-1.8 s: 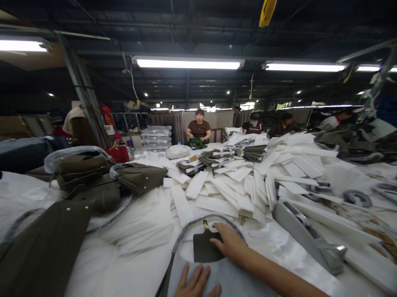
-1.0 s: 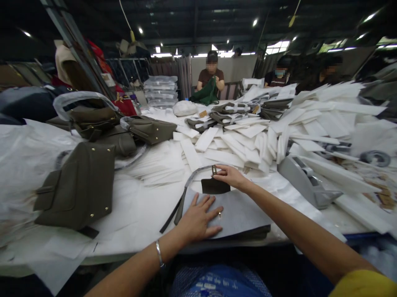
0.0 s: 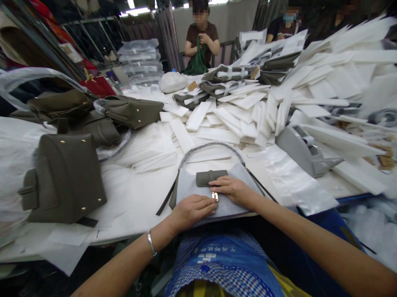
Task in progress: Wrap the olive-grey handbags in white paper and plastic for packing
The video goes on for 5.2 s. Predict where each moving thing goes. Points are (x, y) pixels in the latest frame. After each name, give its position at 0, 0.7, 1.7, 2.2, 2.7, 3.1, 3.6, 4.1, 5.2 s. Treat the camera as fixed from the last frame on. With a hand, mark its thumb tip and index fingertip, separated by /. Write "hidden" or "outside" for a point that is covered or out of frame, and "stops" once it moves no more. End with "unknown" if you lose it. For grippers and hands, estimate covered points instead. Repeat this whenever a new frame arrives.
flat white foam pad: (182, 136) (182, 136) (171, 129) (189, 196) (198, 199) (195, 197) (207, 195) (206, 197) hidden
right hand: (219, 191)/(209, 192) (214, 194)/(213, 198) (185, 135)/(184, 124) (221, 192)/(212, 193) (222, 192)/(216, 196) (218, 194)/(215, 194) (231, 197)/(215, 184) (232, 204)/(214, 196) outside

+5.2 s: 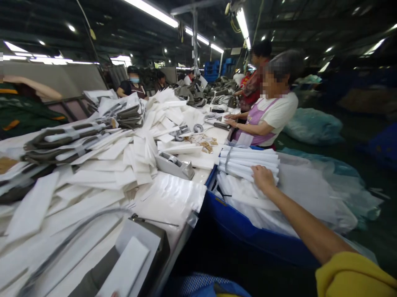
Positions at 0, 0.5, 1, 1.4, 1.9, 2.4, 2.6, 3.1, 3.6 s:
olive-grey handbag with paper cover: (121, 268) (121, 268) (103, 269) (106, 279) (113, 282) (118, 278) (117, 278) (109, 287) outside
flat white foam pad: hidden hidden (121, 274) (113, 288) outside outside outside outside outside
white foam tube: (248, 176) (257, 188) outside outside hidden hidden hidden hidden (138, 281)
right hand: (253, 174)/(251, 170) (281, 203)/(275, 197) (202, 286)/(194, 284) outside outside (154, 263)/(131, 277) (163, 260)/(142, 269) (158, 255)/(154, 243) (144, 288)/(141, 264)

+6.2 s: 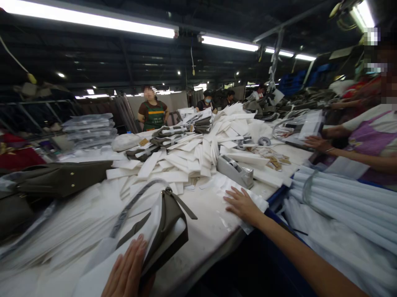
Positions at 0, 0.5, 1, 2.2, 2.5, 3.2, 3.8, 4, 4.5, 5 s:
olive-grey handbag with paper cover: (146, 243) (147, 240) (148, 236) hidden hidden (122, 224) (146, 247) (148, 252) (150, 256) (146, 250)
flat white foam pad: (115, 264) (118, 260) (121, 256) hidden hidden hidden (138, 250) (140, 256) (148, 256) (140, 259)
white foam tube: (171, 237) (169, 233) (168, 229) hidden hidden (122, 230) hidden hidden hidden hidden
clear plastic strip: (233, 206) (218, 214) (209, 223) (207, 215) (207, 215) (197, 255) (200, 279) (200, 279) (200, 279) (176, 210)
right hand: (228, 208)/(223, 200) (213, 225)/(212, 225) (207, 248)/(202, 251) (182, 195)/(178, 190) (170, 203)/(165, 197) (172, 247)/(171, 225) (211, 212)/(193, 211) (197, 222)/(189, 211) (176, 201)/(172, 197) (152, 207)/(158, 203)

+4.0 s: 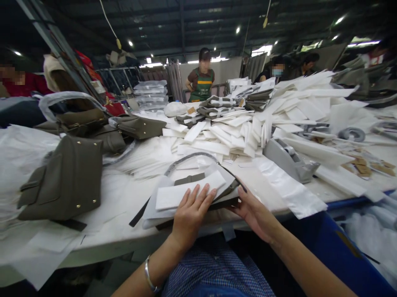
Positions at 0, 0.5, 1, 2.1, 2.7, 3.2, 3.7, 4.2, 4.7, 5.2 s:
clear plastic strip: (228, 228) (228, 228) (212, 175) (217, 183) (218, 189) (227, 206) (224, 204) (222, 209) (223, 208) (226, 216)
left hand: (204, 205)/(214, 191) (208, 207)/(217, 195) (199, 206)/(215, 195) (210, 201)/(209, 186) (212, 204)/(215, 191) (211, 203)/(214, 192) (212, 205)/(216, 191) (212, 205)/(215, 190) (218, 201)/(217, 188) (213, 202)/(217, 189)
right hand: (241, 186)/(231, 176) (220, 164)/(216, 160) (195, 164)/(200, 163) (224, 199)/(211, 198) (212, 192)/(206, 188) (201, 179)/(204, 181) (229, 203)/(220, 193) (228, 203)/(219, 203) (229, 205)/(221, 204) (242, 223)/(229, 217)

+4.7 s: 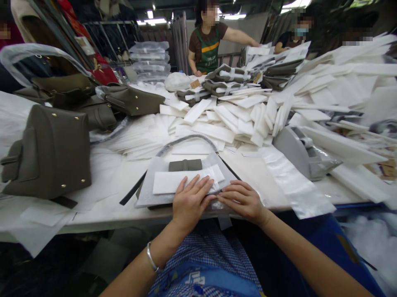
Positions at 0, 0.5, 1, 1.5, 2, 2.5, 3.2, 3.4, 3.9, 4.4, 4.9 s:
clear plastic strip: (218, 198) (221, 206) (220, 217) (215, 191) (212, 183) (215, 178) (213, 180) (214, 180) (215, 180) (214, 179) (211, 182)
piece of clear tape: hidden hidden hidden hidden hidden hidden hidden (348, 146) (332, 172) (274, 186) (210, 177)
left hand: (213, 195)/(214, 180) (209, 193)/(214, 181) (210, 194)/(214, 182) (210, 194)/(214, 184) (206, 191)/(209, 187) (206, 191)/(211, 184) (206, 192)/(212, 182) (207, 192)/(212, 182) (207, 192)/(213, 182) (206, 191)/(212, 183) (207, 191)/(211, 185)
right hand: (225, 200)/(217, 199) (237, 218)/(224, 211) (234, 229)/(219, 226) (229, 195)/(217, 198) (210, 178)/(211, 177) (217, 165)/(217, 163) (328, 138)/(324, 147) (357, 137)/(346, 147) (335, 174)/(335, 177) (281, 188)/(273, 187) (212, 177)/(215, 177)

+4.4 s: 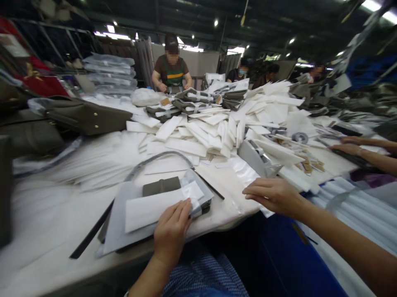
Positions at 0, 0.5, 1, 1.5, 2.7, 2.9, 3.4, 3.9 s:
olive-grey handbag with paper cover: (158, 208) (158, 208) (158, 208) (158, 208) (158, 208) (158, 208) (164, 202) (154, 199)
clear plastic strip: (193, 198) (190, 201) (190, 200) (190, 198) (189, 189) (190, 197) (191, 196) (183, 190)
piece of clear tape: (244, 195) (188, 196) (189, 198) (190, 198) hidden hidden hidden hidden
left hand: (186, 213)/(191, 202) (188, 212)/(190, 205) (185, 210)/(189, 206) (186, 214)/(190, 206) (189, 217)/(194, 209) (179, 227)/(186, 214) (141, 237)/(152, 216) (138, 237)/(139, 216)
right hand: (249, 196)/(244, 196) (190, 196)/(193, 195) (190, 196)/(190, 194) (185, 196)/(186, 184) (187, 202)/(180, 196) (195, 220)/(183, 201) (199, 225)/(188, 221) (188, 230)/(190, 226)

